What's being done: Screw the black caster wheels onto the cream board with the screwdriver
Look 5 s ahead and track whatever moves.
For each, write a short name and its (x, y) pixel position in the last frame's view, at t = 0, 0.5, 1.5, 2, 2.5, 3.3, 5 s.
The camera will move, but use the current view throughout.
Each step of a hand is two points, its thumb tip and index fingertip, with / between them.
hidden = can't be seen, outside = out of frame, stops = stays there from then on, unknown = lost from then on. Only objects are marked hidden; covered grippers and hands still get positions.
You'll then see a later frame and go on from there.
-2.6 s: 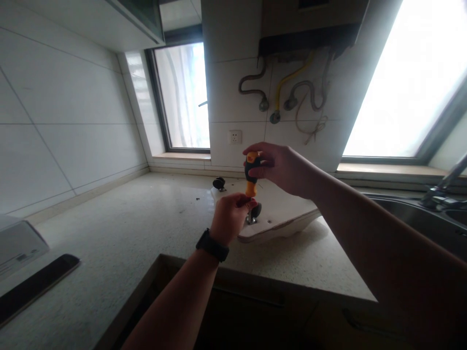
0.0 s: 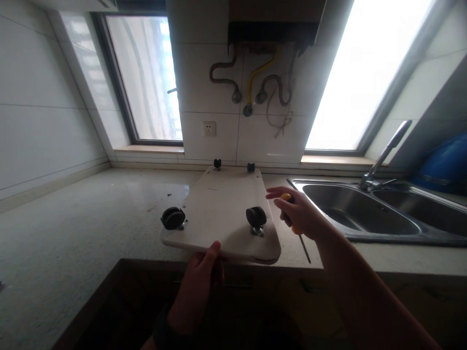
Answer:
orange and black screwdriver: (296, 226) (284, 214) (293, 224) (293, 222) (293, 221) (292, 219) (329, 203)
black caster wheel: (256, 219) (259, 219) (273, 226) stops
left hand: (219, 241)/(220, 275) (220, 241)/(221, 273) (231, 249)/(238, 280) (234, 247)/(237, 279) (233, 249)/(237, 276) (233, 251)/(237, 273) (221, 294)/(218, 299)
right hand: (271, 205)/(266, 194) (265, 217)/(256, 210) (272, 232)/(273, 219) (269, 232)/(265, 221) (271, 232)/(264, 219) (272, 232)/(262, 218) (310, 194)/(310, 179)

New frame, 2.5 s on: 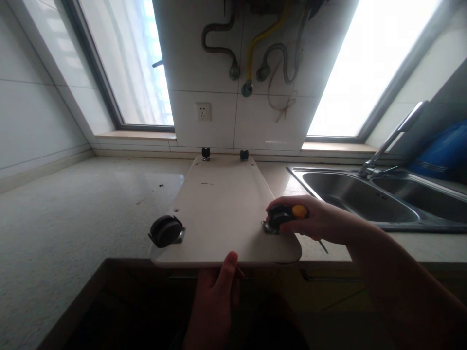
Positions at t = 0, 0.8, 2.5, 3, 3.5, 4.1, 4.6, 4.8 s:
orange and black screwdriver: (302, 215) (301, 213) (351, 195) hidden hidden (261, 163) (260, 169) (260, 169)
small dark screw: (161, 185) (161, 185) (161, 185) (161, 185) (161, 185) (161, 183) (161, 181) (170, 167)
left hand: (233, 249)/(238, 276) (233, 251)/(238, 273) (221, 296)/(217, 299) (160, 251)/(160, 254) (156, 190)/(152, 187) (162, 186)/(160, 182) (164, 177)/(163, 176) (168, 166)/(169, 166)
right hand: (278, 228)/(267, 212) (278, 229)/(266, 211) (327, 185)/(327, 166) unknown

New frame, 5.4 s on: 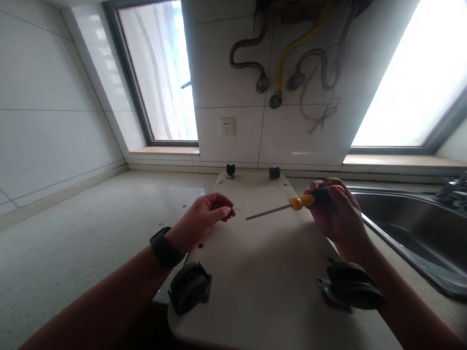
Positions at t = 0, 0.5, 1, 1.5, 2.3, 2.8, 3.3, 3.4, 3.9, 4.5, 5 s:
orange and black screwdriver: (301, 202) (300, 202) (299, 203) (298, 204) (298, 205) (296, 205) (307, 199) (323, 196) (371, 203) (345, 215) (338, 213)
small dark screw: (233, 211) (242, 219) (243, 220) (241, 221) (242, 222) (242, 222) (250, 219) (261, 224) (347, 297) (367, 346) (364, 341)
left hand: (231, 209)/(232, 207) (242, 222)/(240, 211) (243, 223)/(241, 212) (241, 220)/(240, 213) (243, 224)/(241, 215) (242, 224)/(241, 215) (232, 204)/(236, 211) (230, 204)/(234, 210) (248, 272)/(252, 272) outside outside
right hand: (330, 187)/(328, 186) (332, 188)/(330, 185) (331, 189)/(328, 187) (329, 191)/(326, 188) (327, 191)/(326, 188) (324, 194)/(325, 188) (341, 184)/(338, 181) (362, 177)/(354, 174) (406, 137)/(375, 126) (337, 166)/(323, 145) (324, 168)/(317, 152)

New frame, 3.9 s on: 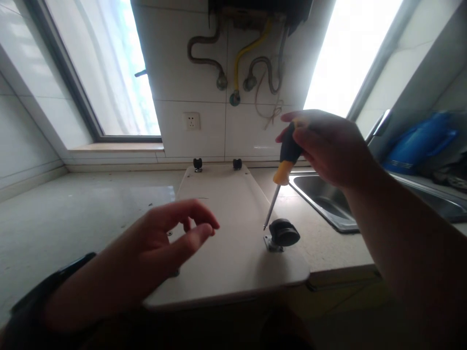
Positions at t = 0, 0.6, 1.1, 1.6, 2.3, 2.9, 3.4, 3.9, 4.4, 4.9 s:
orange and black screwdriver: (282, 172) (270, 182) (268, 183) (267, 183) (270, 181) (277, 182) (284, 186) (280, 184) stops
small dark screw: (265, 227) (265, 240) (266, 240) (268, 242) (272, 251) hidden hidden hidden hidden hidden
left hand: (206, 231)/(211, 233) (228, 280)/(233, 281) (238, 294)/(245, 299) (274, 277)/(273, 287) (275, 202)/(273, 204) (282, 202)/(283, 211) (289, 210)/(284, 208) (285, 207)/(287, 211) (283, 208)/(282, 211) (281, 209)/(283, 214)
right hand: (291, 128)/(283, 122) (262, 149)/(257, 135) (256, 151)/(256, 141) (260, 156)/(246, 142) (260, 158)/(257, 137) (259, 161)/(270, 140) (263, 161)/(271, 157) (279, 163)/(269, 136) (282, 160)/(262, 130) (277, 151)/(269, 140)

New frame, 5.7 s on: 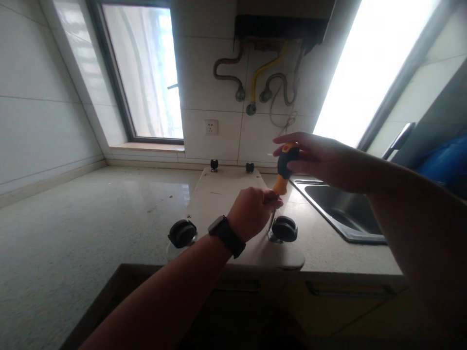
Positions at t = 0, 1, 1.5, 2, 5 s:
right hand: (286, 167)/(274, 145) (269, 156)/(285, 156) (267, 159)/(285, 156) unknown

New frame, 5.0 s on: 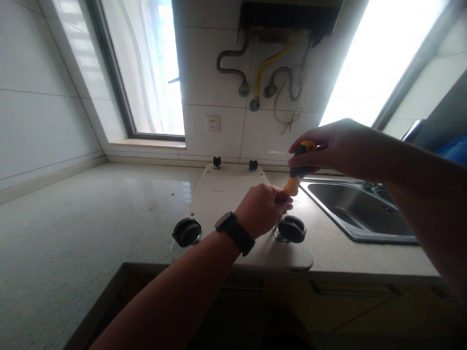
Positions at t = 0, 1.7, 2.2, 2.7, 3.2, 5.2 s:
orange and black screwdriver: (293, 184) (292, 183) (290, 184) (287, 182) (287, 182) (281, 174)
left hand: (291, 203)/(296, 206) (292, 206)/(296, 207) (293, 208)/(293, 210) (288, 207)/(291, 211) (288, 207)/(291, 209) (174, 197)/(174, 192)
right hand: (284, 164)/(297, 161) (293, 162)/(286, 150) (279, 157)/(292, 152) (284, 161)/(281, 149) unknown

